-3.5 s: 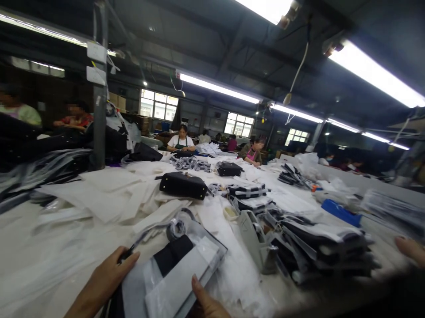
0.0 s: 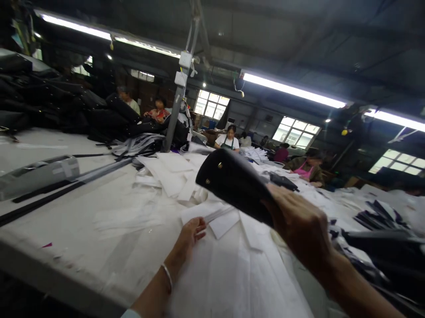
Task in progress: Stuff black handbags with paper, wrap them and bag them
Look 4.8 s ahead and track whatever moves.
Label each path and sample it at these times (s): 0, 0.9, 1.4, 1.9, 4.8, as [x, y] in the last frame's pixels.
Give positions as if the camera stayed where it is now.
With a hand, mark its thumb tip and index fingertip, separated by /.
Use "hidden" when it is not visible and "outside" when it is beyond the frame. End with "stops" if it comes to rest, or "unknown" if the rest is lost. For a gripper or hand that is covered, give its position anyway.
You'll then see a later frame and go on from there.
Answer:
black handbag with gold clasp: [236, 184] [203, 289] [199, 283] [197, 290] [202, 275]
left hand: [200, 217]/[204, 221] [170, 303]/[182, 260] [176, 296]/[191, 278] [172, 299]/[190, 282] [186, 253]/[206, 230]
right hand: [267, 200]/[260, 186] outside/[214, 273] [232, 307]/[218, 287] [202, 283]/[198, 287] [197, 303]/[185, 279]

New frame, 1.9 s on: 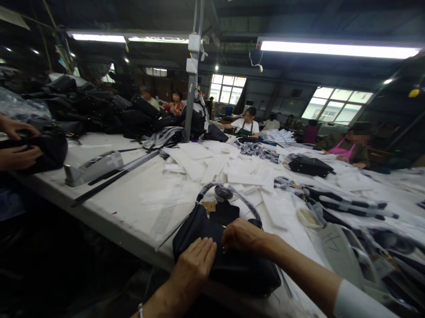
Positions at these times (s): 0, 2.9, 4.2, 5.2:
black handbag with gold clasp: [222, 250] [226, 241] [222, 239] hidden
left hand: [203, 255]/[217, 246] [212, 224]/[228, 207] [216, 273]/[221, 238] [197, 166]/[192, 163]
right hand: [227, 248]/[224, 251] [225, 263]/[213, 245] [224, 254]/[222, 227] unknown

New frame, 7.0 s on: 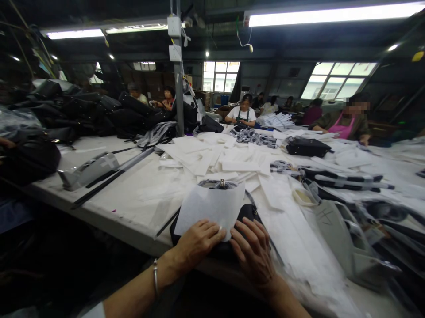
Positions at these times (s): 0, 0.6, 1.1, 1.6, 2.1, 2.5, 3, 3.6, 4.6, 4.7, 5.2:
thin white paper sheet: [211, 210] [217, 216] [218, 218] [218, 217] [219, 219] [218, 219] [219, 224] [219, 225] [221, 230] stops
left hand: [217, 240]/[226, 234] [211, 235]/[221, 231] [211, 237]/[220, 233] [210, 235]/[217, 235] [212, 240]/[218, 241] [211, 243]/[217, 245] [215, 221]/[218, 222] [217, 216]/[217, 207] [216, 207]/[211, 208] [216, 207]/[211, 208] [210, 208]/[214, 208]
right hand: [238, 240]/[232, 233] [247, 243]/[238, 245] [226, 232]/[217, 228] [220, 229]/[218, 232] [222, 234]/[220, 234] [222, 238]/[214, 229] [227, 239]/[220, 236] [223, 216]/[221, 208] [227, 206]/[235, 198] [227, 206]/[237, 191] [228, 206]/[225, 201]

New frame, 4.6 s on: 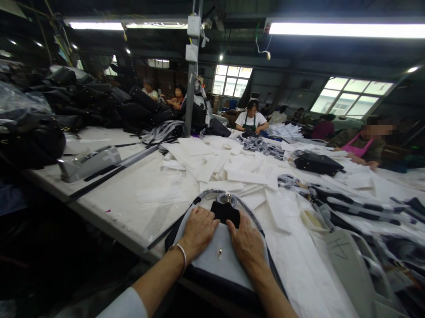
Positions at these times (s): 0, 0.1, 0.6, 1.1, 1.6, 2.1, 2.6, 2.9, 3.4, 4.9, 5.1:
black handbag with gold clasp: [222, 254] [223, 253] [221, 252] [221, 254] [221, 259] [221, 261] [219, 261] [219, 261] [218, 263] [218, 255] [219, 256]
thin white paper sheet: [221, 247] [222, 247] [221, 247] [221, 247] [216, 254] [211, 246] [210, 247] [209, 247] [206, 250] [215, 248] [215, 248]
left hand: [218, 220]/[213, 220] [218, 220]/[213, 221] [212, 221]/[216, 220] [213, 220]/[211, 209] [207, 215]/[210, 212] [217, 257]/[225, 261] [218, 285]/[224, 268] [216, 287]/[223, 270] [216, 287]/[221, 273] [220, 280]/[222, 259] [212, 272]/[224, 262]
right hand: [231, 221]/[239, 212] [231, 220]/[242, 205] [232, 221]/[229, 214] [234, 225]/[229, 219] [221, 237]/[220, 232] [224, 238]/[220, 232] [221, 245]/[218, 246] [221, 256]/[213, 258] [219, 255]/[220, 265] [293, 240]/[292, 222] [275, 225]/[281, 211]

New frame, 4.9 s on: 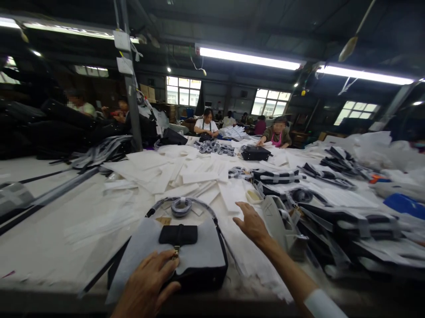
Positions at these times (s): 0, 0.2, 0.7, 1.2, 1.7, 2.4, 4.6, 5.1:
white foam strip: [232, 198] [229, 198] [178, 239] [177, 248] [167, 258] [169, 258] hidden [171, 257]
left hand: [175, 283]/[178, 263] [168, 281]/[180, 264] [168, 288]/[185, 268] [170, 289]/[184, 269] [150, 294]/[168, 279] [129, 279]/[139, 280] unknown
right hand: [237, 219]/[236, 205] [227, 212]/[231, 199] [213, 242]/[197, 238] [192, 271]/[191, 262] [188, 271]/[172, 258] [185, 287]/[173, 259] outside unknown

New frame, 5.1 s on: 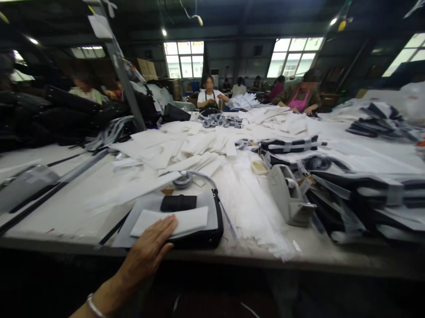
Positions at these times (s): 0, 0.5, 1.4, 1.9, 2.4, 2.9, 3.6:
black handbag with gold clasp: [174, 223] [173, 225] [172, 222] [170, 223] [168, 224] [165, 228] [168, 230]
white foam strip: [170, 222] [172, 223] [174, 223] [172, 224] [169, 226] [166, 228] [169, 231]
white foam tube: hidden [251, 287] [169, 245] [170, 246] [173, 248] [165, 250] [163, 257]
left hand: [169, 242]/[177, 223] [165, 239]/[181, 225] [170, 239]/[181, 226] [168, 241]/[179, 228] [165, 245]/[178, 232] [157, 246]/[174, 232] [165, 254]/[176, 236]

